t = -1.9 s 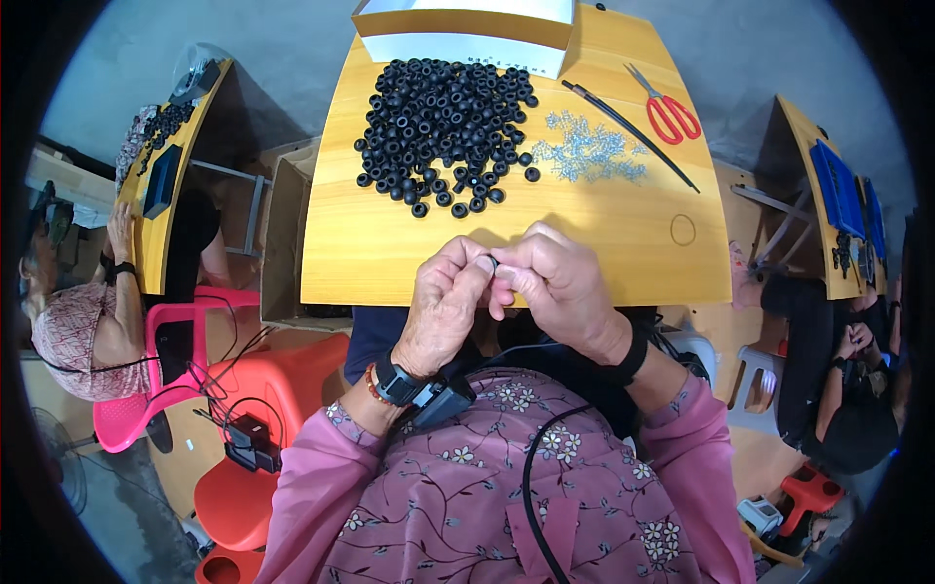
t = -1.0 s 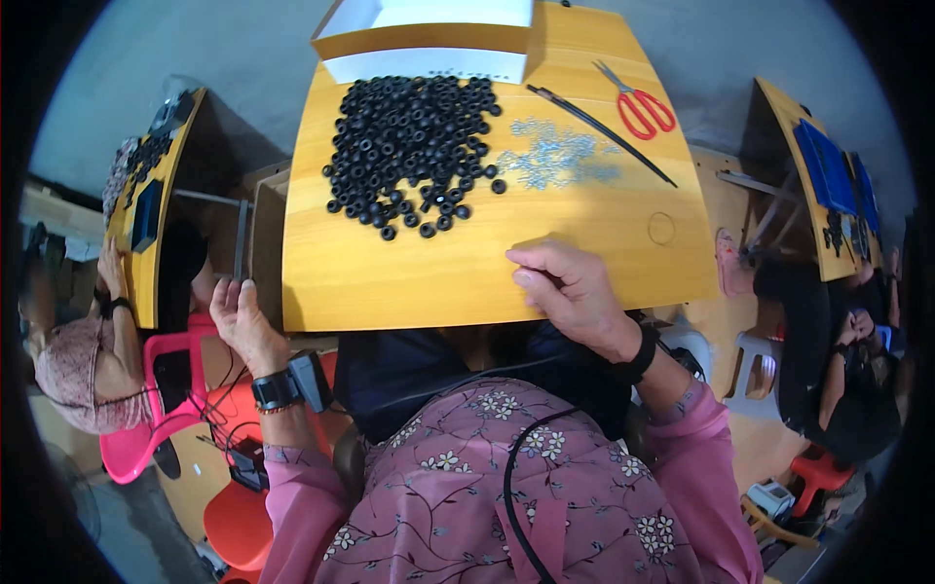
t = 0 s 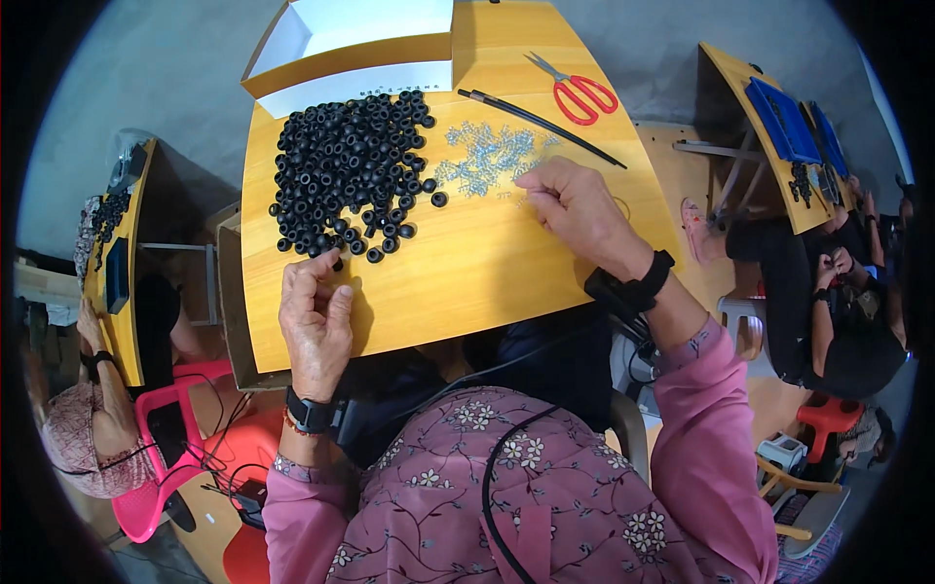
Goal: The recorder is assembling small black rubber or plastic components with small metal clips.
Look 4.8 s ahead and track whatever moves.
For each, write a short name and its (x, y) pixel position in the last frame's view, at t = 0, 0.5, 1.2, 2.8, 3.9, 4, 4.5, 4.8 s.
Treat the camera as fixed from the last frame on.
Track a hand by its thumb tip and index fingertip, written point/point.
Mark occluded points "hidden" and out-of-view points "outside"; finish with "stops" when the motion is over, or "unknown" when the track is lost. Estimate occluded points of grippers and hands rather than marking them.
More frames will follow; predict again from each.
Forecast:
round black plastic shell: (337, 264) (340, 271) (316, 275) (418, 298) stops
small black plastic plunger: hidden hidden hidden hidden (407, 251) (420, 270) (432, 276) (424, 282)
left hand: (343, 290)/(337, 257) (339, 283)/(334, 266) (322, 281)/(316, 271) (417, 301)/(422, 293) (409, 296)/(416, 289) stops
right hand: (535, 197)/(528, 185) (537, 210)/(543, 208) (537, 243)/(537, 239) (442, 278)/(431, 268) (413, 258)/(406, 241) (428, 272)/(413, 254) (446, 281)/(434, 266) (436, 286)/(427, 275)

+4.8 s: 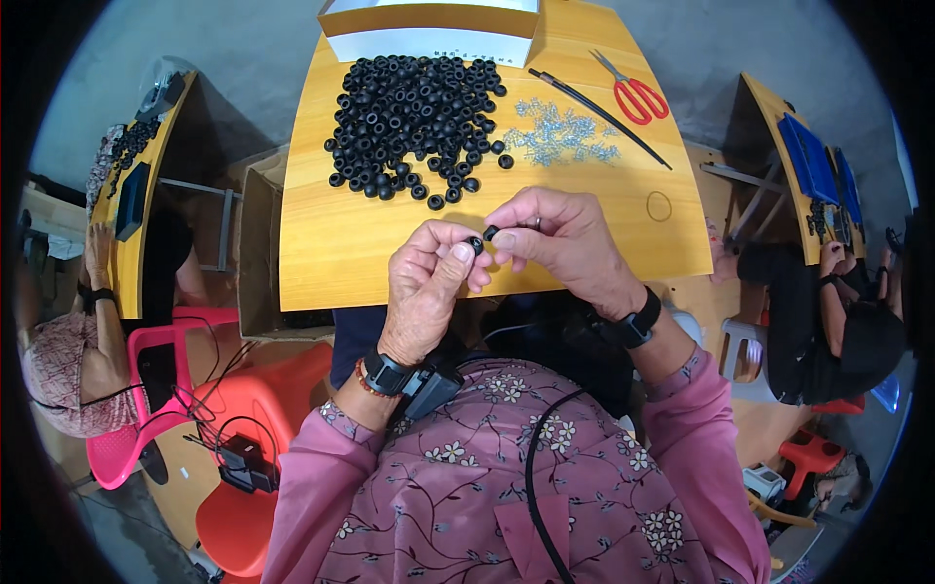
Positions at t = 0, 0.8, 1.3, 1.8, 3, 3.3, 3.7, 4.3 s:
left hand: (465, 244)/(474, 241) (471, 245)/(477, 237) (480, 253)/(477, 244) (477, 252)/(480, 242) (485, 259)/(488, 242) stops
right hand: (504, 237)/(494, 226) (496, 240)/(492, 230) (499, 250)/(496, 238) (501, 248)/(492, 239) (509, 247)/(503, 239) (511, 248)/(504, 242) (505, 262)/(501, 255) (511, 260)/(487, 243)

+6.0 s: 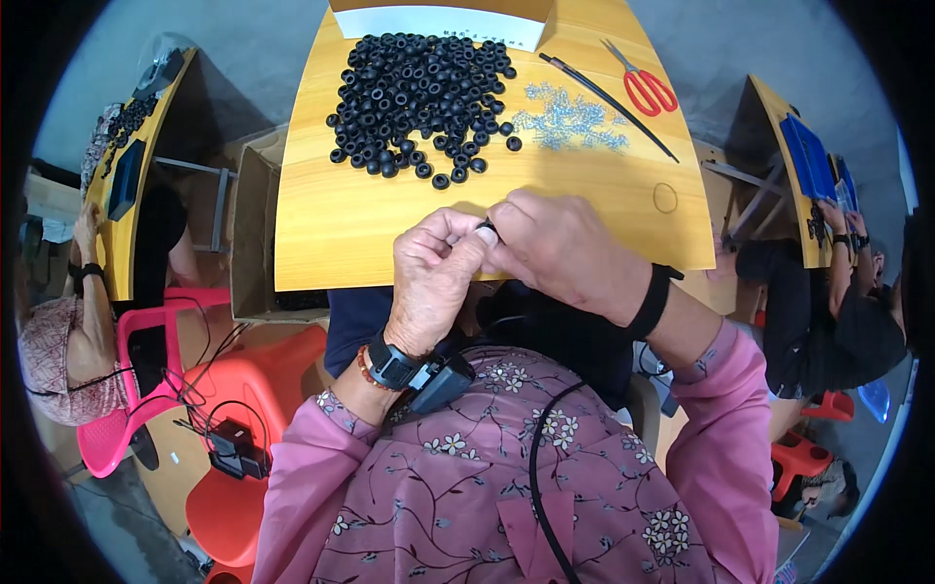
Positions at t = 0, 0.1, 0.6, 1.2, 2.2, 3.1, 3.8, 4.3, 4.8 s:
round black plastic shell: (486, 226) (482, 225) (484, 221) (323, 182) hidden hidden hidden hidden hidden
round black plastic shell: (478, 165) (478, 165) (478, 165) (478, 165) (505, 210) (493, 215) (494, 216) (491, 220) (468, 203)
left hand: (484, 232)/(490, 234) (480, 233)/(487, 231) (478, 226)/(485, 224) (324, 195)/(325, 188) (496, 234)/(490, 204) (494, 224)/(496, 209) (497, 230)/(489, 209) (496, 229)/(490, 215) (474, 211)/(465, 196)
right hand: (496, 259)/(509, 234) (494, 253)/(505, 228) (488, 251)/(508, 226) (501, 189)/(510, 176) (520, 211)/(497, 211) (584, 158)/(587, 159) (532, 218)/(541, 208) (523, 225)/(517, 217) (510, 213)/(486, 186)

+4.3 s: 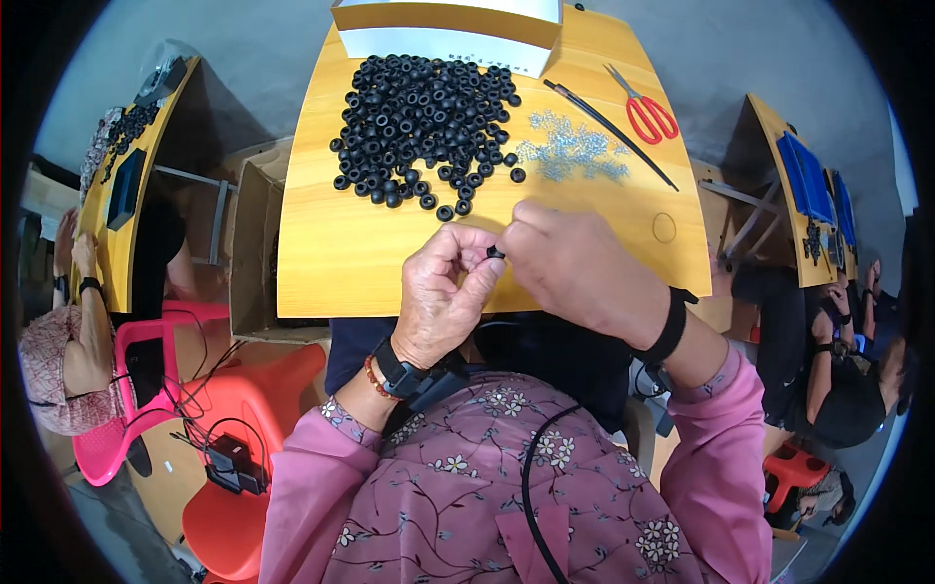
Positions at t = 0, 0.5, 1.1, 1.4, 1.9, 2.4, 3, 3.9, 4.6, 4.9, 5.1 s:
round black plastic shell: (494, 254) (471, 237) (482, 244) stops
small black plastic plunger: hidden hidden hidden hidden (522, 225) (505, 238) (498, 242) (512, 237) (504, 230) (503, 230) (496, 234)
left hand: (498, 261)/(492, 248) (477, 244)/(467, 229) (489, 251)/(491, 236) (489, 251)/(490, 236) (485, 251)/(484, 239) (487, 257)/(485, 243) (490, 257)/(486, 241) stops
right hand: (525, 260)/(519, 252) (512, 247)/(489, 220) (472, 152)/(477, 146) (465, 154)/(473, 148) (524, 234)/(525, 221) (517, 241)/(505, 227) (507, 247)/(503, 234) (513, 247)/(512, 234) (515, 234)/(500, 220) (514, 234)/(502, 219) (508, 241)/(497, 225)

